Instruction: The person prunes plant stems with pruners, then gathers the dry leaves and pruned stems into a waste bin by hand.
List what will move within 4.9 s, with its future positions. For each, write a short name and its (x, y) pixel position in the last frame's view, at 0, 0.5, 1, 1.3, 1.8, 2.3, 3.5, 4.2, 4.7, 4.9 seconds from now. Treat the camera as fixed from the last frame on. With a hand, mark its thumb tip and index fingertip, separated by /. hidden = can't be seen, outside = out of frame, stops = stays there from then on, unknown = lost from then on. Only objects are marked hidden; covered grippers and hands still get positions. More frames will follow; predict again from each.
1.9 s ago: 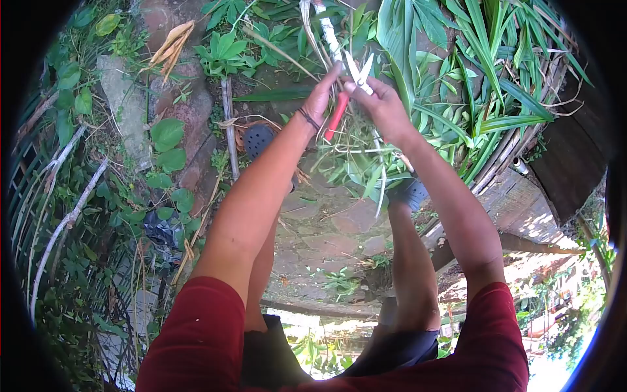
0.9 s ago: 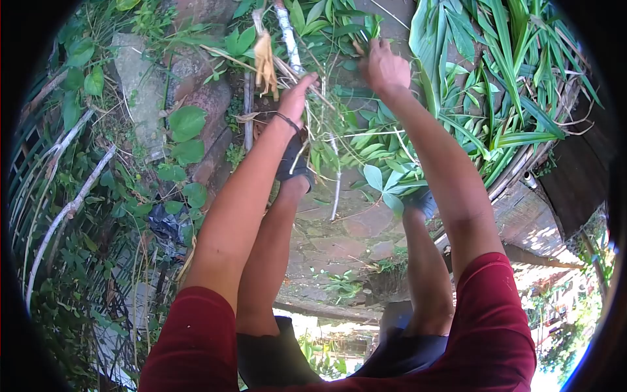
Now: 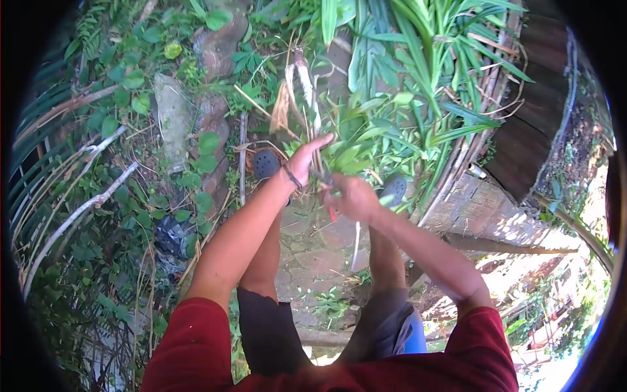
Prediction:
red-handled pruners: (330, 191) (434, 300) outside outside hidden hidden (478, 391) (476, 355) (473, 334) (468, 327)
bundle of pruned stems and leaves: (313, 127) (266, 95) hidden hidden hidden hidden hidden hidden hidden hidden
left hand: (327, 134)/(338, 139) (295, 120)/(305, 114) unknown
right hand: (330, 193)/(331, 186) (413, 318)/(430, 294) outside outside unknown

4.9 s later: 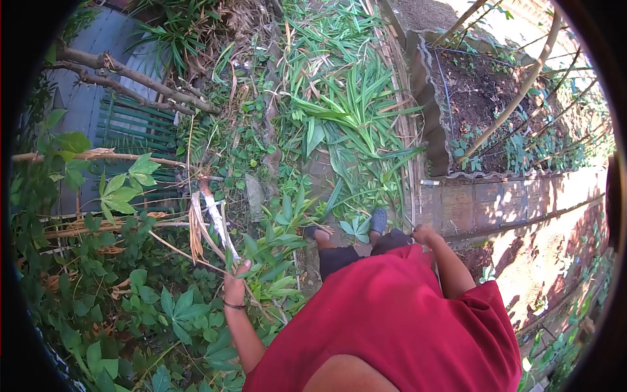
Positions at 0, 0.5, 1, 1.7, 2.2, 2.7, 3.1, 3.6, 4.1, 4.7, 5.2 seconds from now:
red-handled pruners: (413, 229) (416, 232) (415, 230) (415, 232) (415, 232) (415, 231) (415, 229) (415, 226) (419, 224) (427, 258) (379, 300)
bundle of pruned stems and leaves: (233, 249) (234, 252) (233, 256) (233, 257) (234, 256) (235, 257) (235, 257) (235, 255) (237, 245) (269, 171) (323, 157)
left hand: (247, 262)/(246, 256) (249, 266)/(247, 258) (248, 268)/(247, 260) (250, 269)/(247, 261) (250, 271)/(249, 263) (251, 271)/(250, 262) (252, 271)/(249, 261) (254, 270)/(251, 262) (258, 258)/(255, 250) (282, 193)/(283, 184) (322, 183)/(327, 173)
right hand: (410, 234)/(415, 233) (412, 236)/(418, 235) (413, 236)/(416, 235) (413, 236)/(419, 236) (412, 236)/(418, 236) (413, 235)/(419, 236) (413, 235)/(417, 234) (414, 234)/(416, 232) (415, 229)/(422, 230) (420, 256)/(421, 261) (367, 300)/(366, 306)

